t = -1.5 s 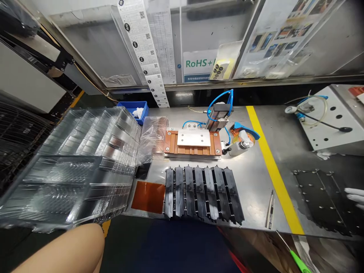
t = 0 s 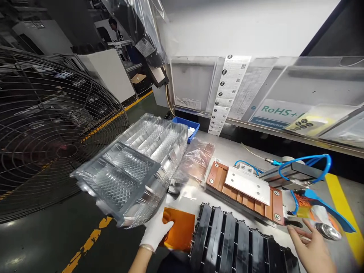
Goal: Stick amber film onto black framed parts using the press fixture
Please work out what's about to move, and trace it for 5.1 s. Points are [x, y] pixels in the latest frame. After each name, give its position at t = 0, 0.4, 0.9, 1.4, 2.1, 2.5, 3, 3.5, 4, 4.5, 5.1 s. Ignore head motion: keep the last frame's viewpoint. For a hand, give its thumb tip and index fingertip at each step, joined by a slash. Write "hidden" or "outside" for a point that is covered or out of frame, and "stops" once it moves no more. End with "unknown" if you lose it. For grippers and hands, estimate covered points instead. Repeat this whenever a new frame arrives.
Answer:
amber film strip: [180, 220] [186, 215] [180, 225] [181, 228] [182, 223] [192, 215] [222, 210] [246, 229] [236, 267] [252, 242] [253, 185]
amber film strip: [177, 240] [178, 245] [183, 244] [184, 251] [185, 249] [183, 240] [177, 240] [173, 238] [162, 221] stops
clear backing sheet: [178, 230] [181, 228] [180, 232] [182, 237] [183, 238] [182, 230] [181, 221] [179, 225] [174, 214] stops
left hand: [170, 223]/[170, 218] [181, 227]/[182, 223] [184, 228]/[184, 228] [184, 228]/[185, 227] [185, 228]/[185, 230] [184, 228]/[178, 235] [163, 226]/[160, 233] [168, 224]/[167, 209] [225, 240]/[221, 241] [225, 215]/[222, 219] [239, 174]/[231, 177]
right hand: [290, 224]/[302, 218] [180, 232]/[177, 214] [182, 227]/[175, 223] [182, 225]/[178, 222] [184, 222]/[184, 218] [197, 209]/[193, 212] [250, 201]/[247, 199] [241, 214]/[233, 217] [231, 235]/[226, 245] [289, 249]/[273, 249] [281, 190]/[287, 206]

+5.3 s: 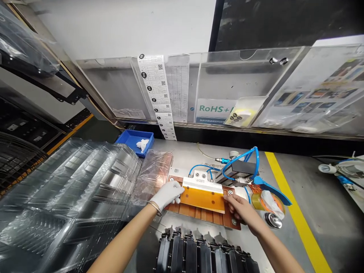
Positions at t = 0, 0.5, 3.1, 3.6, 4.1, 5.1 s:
black framed part: [163, 254] [163, 254] [198, 225] [202, 202] [203, 201] [201, 220]
left hand: [185, 189]/[180, 193] [183, 189]/[180, 191] [203, 240]/[195, 226] [204, 222]/[202, 219] [216, 227]/[219, 208] [180, 215]/[176, 210]

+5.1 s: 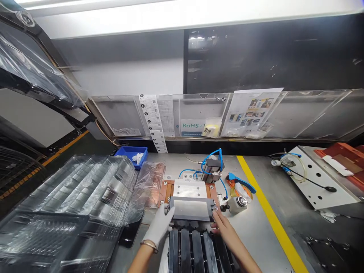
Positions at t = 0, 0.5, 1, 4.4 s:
black framed part: [191, 209] [186, 247] [190, 249] [97, 187]
left hand: [174, 206]/[170, 206] [155, 221]/[156, 225] [157, 246]/[165, 237] [94, 178]/[95, 175]
right hand: [213, 210]/[211, 210] [220, 260]/[208, 235] [212, 267]/[205, 245] unknown

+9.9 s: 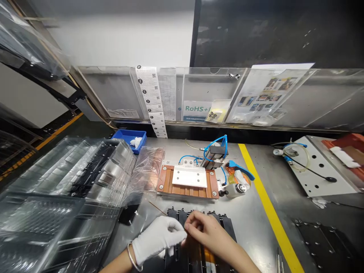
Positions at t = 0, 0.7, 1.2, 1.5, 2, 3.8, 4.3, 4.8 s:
amber film strip: [199, 250] [196, 188] [190, 172] [190, 172] [191, 174] [190, 179] [190, 179] hidden
black framed part: [172, 216] [172, 216] [172, 216] [172, 216] [172, 216] [181, 212] [190, 188] [190, 178]
left hand: [184, 234]/[180, 243] [179, 184]/[174, 192] [174, 173]/[171, 176] [174, 172]/[171, 176] unknown
right hand: [186, 226]/[186, 231] [215, 189]/[216, 199] [204, 173]/[208, 179] [205, 174]/[207, 179] [206, 174]/[214, 180] unknown

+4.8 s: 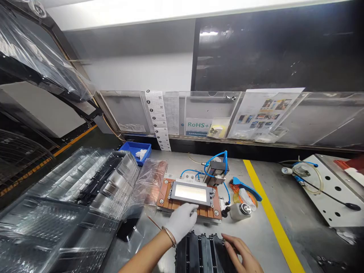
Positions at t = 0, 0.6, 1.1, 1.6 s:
black framed part: [191, 193] [194, 193] [191, 201] [185, 244]
left hand: [199, 214]/[200, 205] [185, 197]/[180, 183] [175, 198]/[173, 196] [156, 222]/[158, 220]

